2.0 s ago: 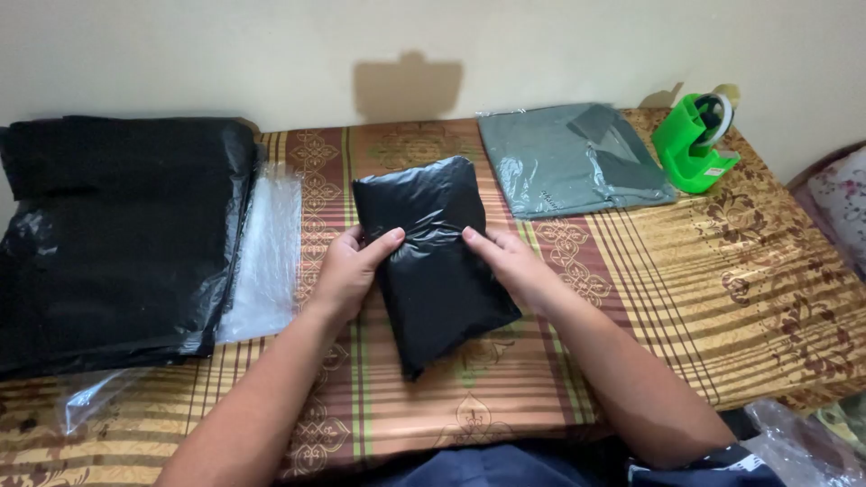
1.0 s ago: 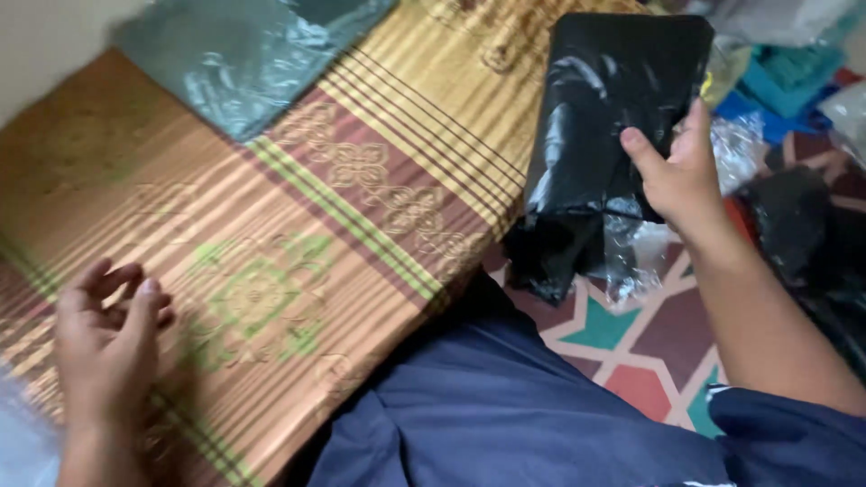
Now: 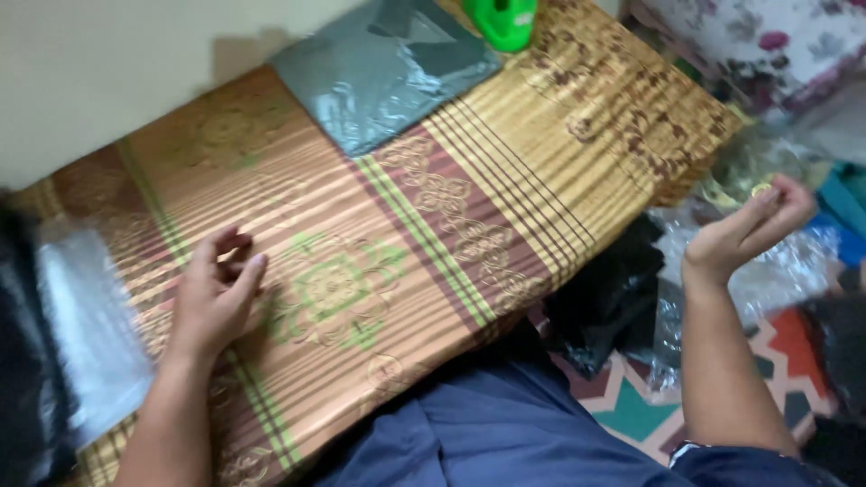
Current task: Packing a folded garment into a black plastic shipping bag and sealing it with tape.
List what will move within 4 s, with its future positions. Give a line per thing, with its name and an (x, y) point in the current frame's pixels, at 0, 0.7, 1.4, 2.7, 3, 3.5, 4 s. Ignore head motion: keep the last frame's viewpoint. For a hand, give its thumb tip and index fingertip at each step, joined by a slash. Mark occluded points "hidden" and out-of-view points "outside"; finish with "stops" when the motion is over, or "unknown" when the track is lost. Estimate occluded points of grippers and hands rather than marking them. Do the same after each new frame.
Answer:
black plastic bag with handles: (24, 352) (24, 352) (188, 191) (293, 223) (333, 230) (340, 229) (340, 228)
left hand: (262, 262)/(242, 230) (426, 234)/(433, 225) (192, 215)/(180, 213) (470, 384)/(467, 347) (279, 189)/(267, 159) (284, 201)/(247, 178) (285, 197)/(256, 177)
right hand: (771, 194)/(768, 180) (495, 229)/(504, 200) (498, 220)/(507, 197) (516, 196)/(511, 196) (454, 323)/(470, 289) (456, 337)/(457, 276) (477, 326)/(464, 286)

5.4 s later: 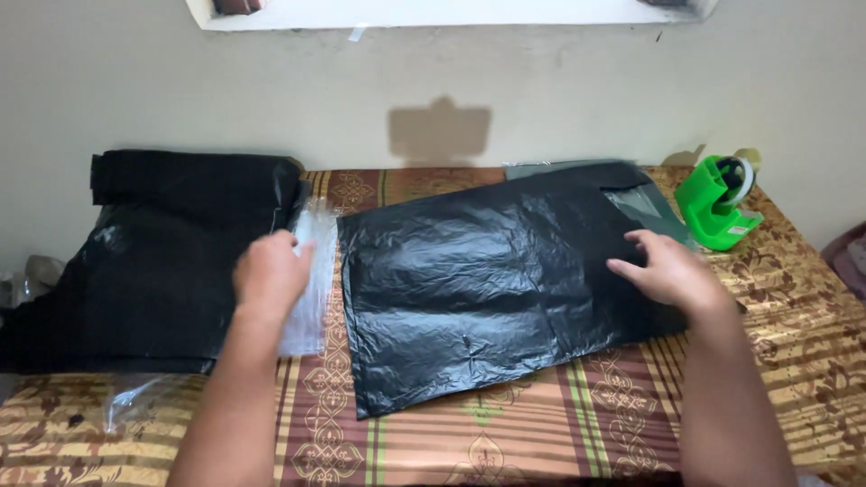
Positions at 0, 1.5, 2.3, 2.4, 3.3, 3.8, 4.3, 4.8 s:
black plastic bag with handles: (494, 287) (458, 269) (377, 263) (376, 263) (331, 253) (330, 261) (343, 256) (335, 249)
gray-green folded shirt in clear wrap: (636, 203) (636, 203) (636, 203) (636, 203) (621, 209) (622, 268) (623, 263) (662, 254)
left hand: (309, 244)/(292, 247) (331, 245)/(332, 221) (353, 259)/(316, 244) (353, 257)/(312, 245) (418, 280)/(403, 251) (417, 281)/(408, 252) (499, 302)/(508, 290) (514, 264)/(540, 242)
right hand: (613, 266)/(633, 241) (570, 272)/(610, 243) (568, 262)/(563, 227) (590, 260)/(588, 233) (600, 252)/(597, 248) (708, 281)/(694, 269) (695, 236)/(702, 235) (676, 245)/(686, 250)

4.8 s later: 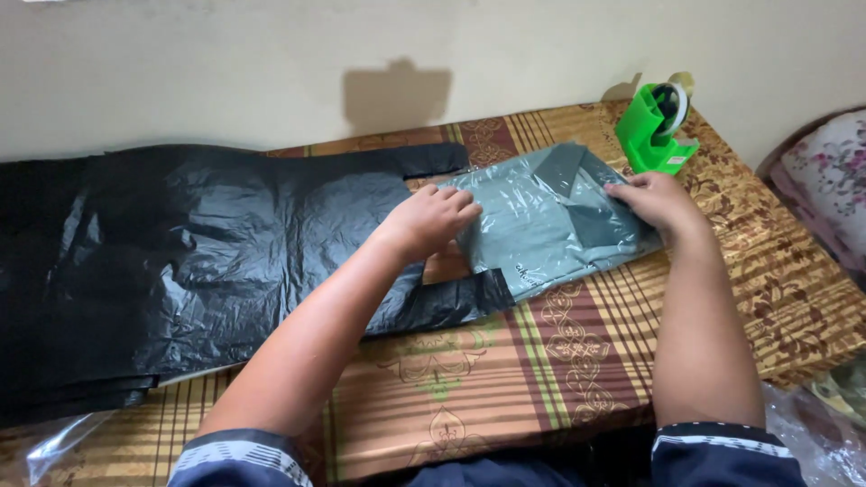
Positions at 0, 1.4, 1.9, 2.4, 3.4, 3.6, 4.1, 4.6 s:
black plastic bag with handles: (250, 257) (256, 256) (236, 257) (226, 262) stops
gray-green folded shirt in clear wrap: (552, 221) (511, 204) (489, 199) (524, 201) (495, 215) (498, 218) (475, 239) (471, 247)
left hand: (447, 240)/(468, 214) (338, 270)/(289, 252) (313, 268)/(284, 234) (401, 306)/(391, 280) (456, 179)/(432, 186) (455, 179)/(434, 186) (437, 171)/(421, 190) (465, 234)/(487, 215)
right hand: (600, 194)/(613, 197) (560, 208)/(580, 136) (544, 209)/(561, 138) (556, 190)/(589, 154) (527, 291)/(515, 236) (529, 296)/(508, 251) (527, 286)/(511, 271) (527, 240)/(527, 228)

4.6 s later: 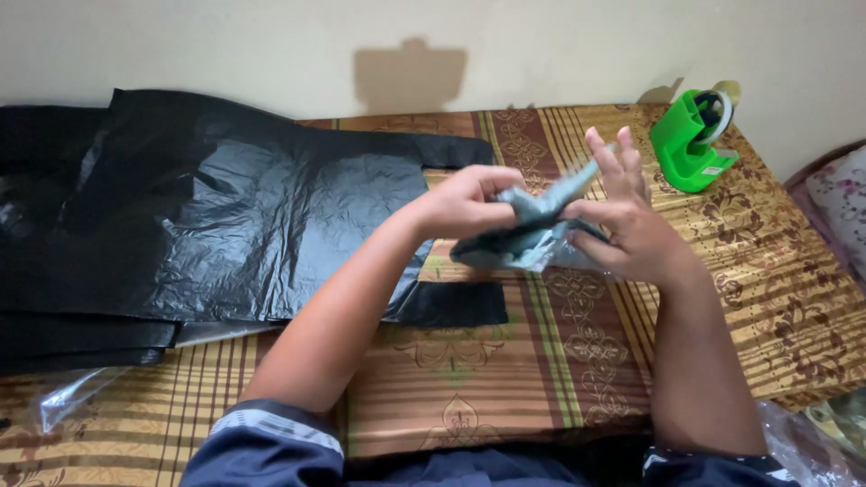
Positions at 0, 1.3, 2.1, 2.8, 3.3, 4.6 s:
black plastic bag with handles: (264, 216) (275, 221) (278, 226) (301, 228) (309, 229) (395, 214)
gray-green folded shirt in clear wrap: (534, 230) (540, 223) (523, 250) hidden hidden hidden
left hand: (506, 218)/(532, 202) (381, 219)/(379, 217) (414, 216)/(412, 209) (391, 208)/(369, 170) (327, 351)/(334, 282) (274, 272)/(278, 286)
right hand: (568, 232)/(568, 220) (579, 233)/(577, 222) (449, 241)/(458, 230) (471, 244)/(467, 222) (471, 213)/(473, 215) (571, 360)/(534, 310)

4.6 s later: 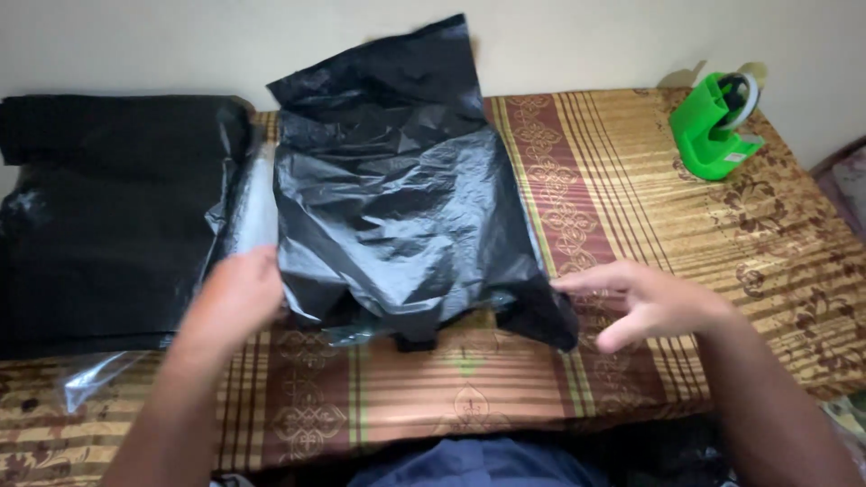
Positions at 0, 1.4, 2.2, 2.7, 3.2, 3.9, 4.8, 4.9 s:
black plastic bag with handles: (399, 203) (406, 201) (405, 203) (405, 203) (404, 207) (408, 174) (408, 214) (405, 213)
left hand: (278, 263)/(283, 277) (296, 211)/(300, 215) (356, 364)/(287, 327) (296, 341)/(287, 297) (309, 365)/(264, 301) (342, 324)/(289, 244) (368, 180)/(331, 147) (371, 196)/(334, 166)
right hand: (581, 351)/(542, 300) (519, 187)/(514, 176) (581, 332)/(592, 302) (542, 361)/(561, 299) (543, 396)/(571, 284) (515, 308)/(537, 213) (454, 175)/(464, 141) (455, 186)/(471, 151)

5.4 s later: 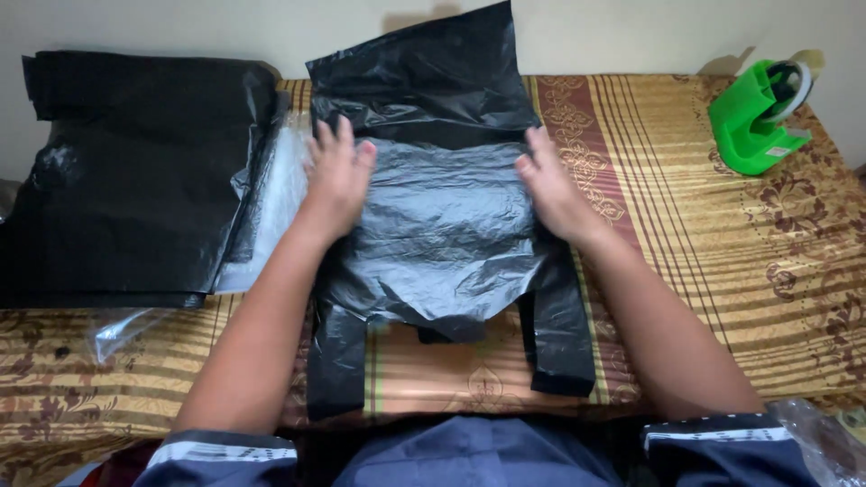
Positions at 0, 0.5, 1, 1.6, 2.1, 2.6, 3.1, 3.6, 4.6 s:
black plastic bag with handles: (436, 196) (435, 200) (438, 197) (440, 199) (436, 200) (442, 180) (449, 187) (443, 148) (462, 258)
left hand: (372, 148)/(344, 121) (355, 213)/(320, 226) (352, 219)/(324, 235) (334, 245)/(334, 240) (355, 259)/(348, 245) (350, 227)/(346, 216) (373, 273)/(363, 255) (368, 197)/(358, 195) (371, 159)/(362, 122)
right hand: (515, 155)/(527, 126) (541, 206)/(556, 209) (553, 206)/(557, 211) (580, 208)/(568, 226) (554, 242)/(548, 227) (573, 209)/(569, 201) (563, 259)/(556, 251) (567, 167)/(566, 170) (579, 169)/(570, 144)

